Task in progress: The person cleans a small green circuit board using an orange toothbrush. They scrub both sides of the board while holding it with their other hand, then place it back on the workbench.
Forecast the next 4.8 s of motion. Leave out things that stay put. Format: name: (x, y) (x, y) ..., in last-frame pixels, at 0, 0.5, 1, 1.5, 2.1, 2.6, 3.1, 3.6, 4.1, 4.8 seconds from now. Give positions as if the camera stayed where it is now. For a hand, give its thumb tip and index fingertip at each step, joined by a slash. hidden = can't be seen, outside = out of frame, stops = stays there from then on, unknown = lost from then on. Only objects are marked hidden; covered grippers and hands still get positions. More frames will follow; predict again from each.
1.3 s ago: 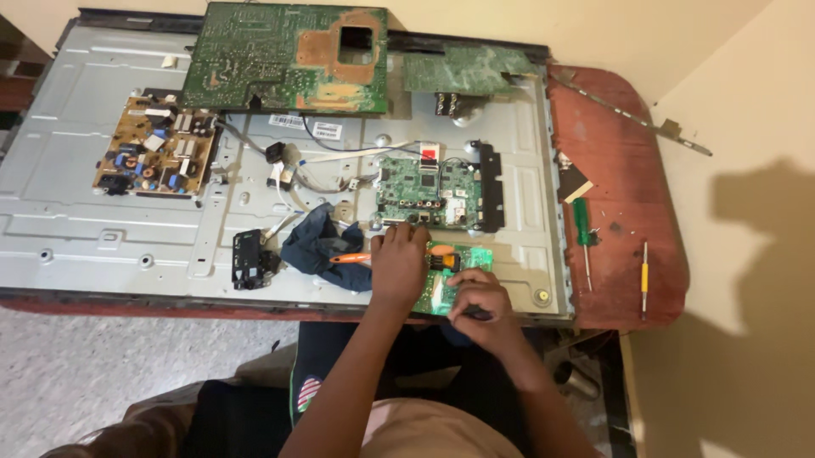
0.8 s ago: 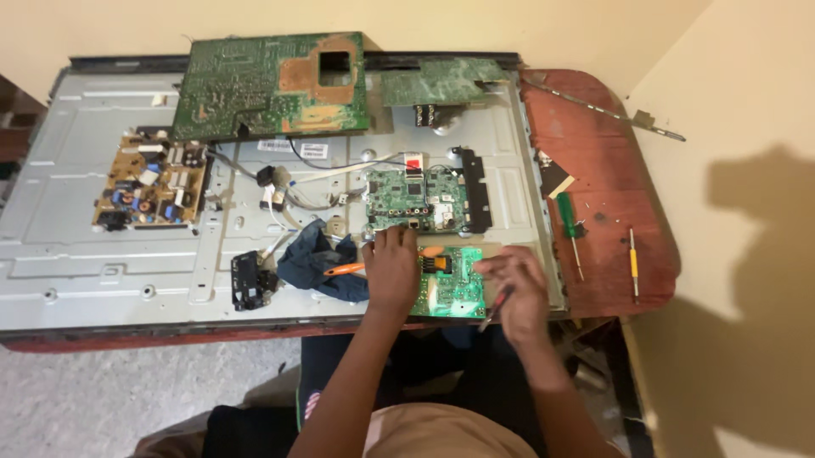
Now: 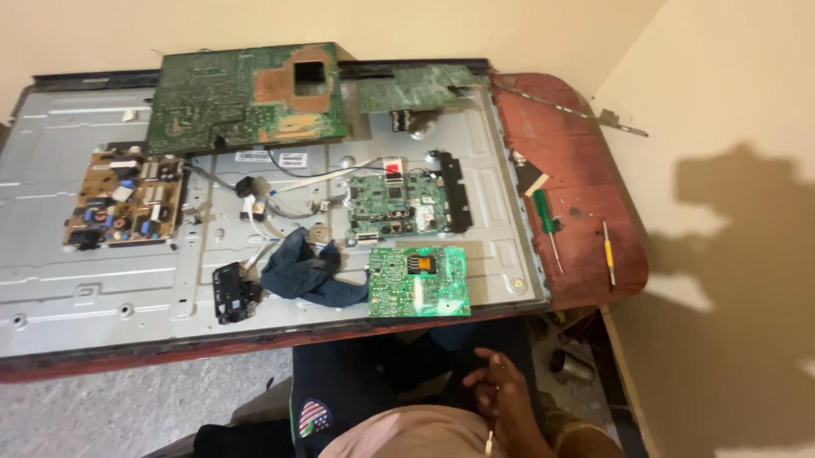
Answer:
orange toothbrush: hidden hidden hidden (377, 395) (373, 309) (373, 314) (378, 332) (407, 331) (414, 333) (416, 334)
red and black screwdriver: (493, 410) (491, 417) (492, 416) (476, 397) (475, 319) (447, 330) (454, 346) (470, 357) (464, 349) (464, 348)
small white plastic connector: (419, 295) (419, 295) (419, 295) (419, 295) (419, 295) (419, 295) (436, 299) (453, 303) (430, 299) (439, 295)
left hand: (359, 297)/(356, 266) (347, 305)/(344, 284) (312, 311)/(311, 300) (375, 338)/(378, 331) (423, 316)/(407, 250) (424, 320)/(404, 258) (419, 299)/(417, 286) (452, 313)/(447, 285) (444, 302)/(433, 277) (441, 294)/(430, 275)
right hand: (500, 353)/(482, 351) (483, 368)/(475, 360) (480, 367)/(472, 361) (467, 382)/(443, 391) (460, 317)/(458, 299) (441, 329)/(436, 310) (442, 362)/(449, 344) (457, 363)/(472, 334) (459, 371)/(467, 331) (458, 373)/(468, 333)

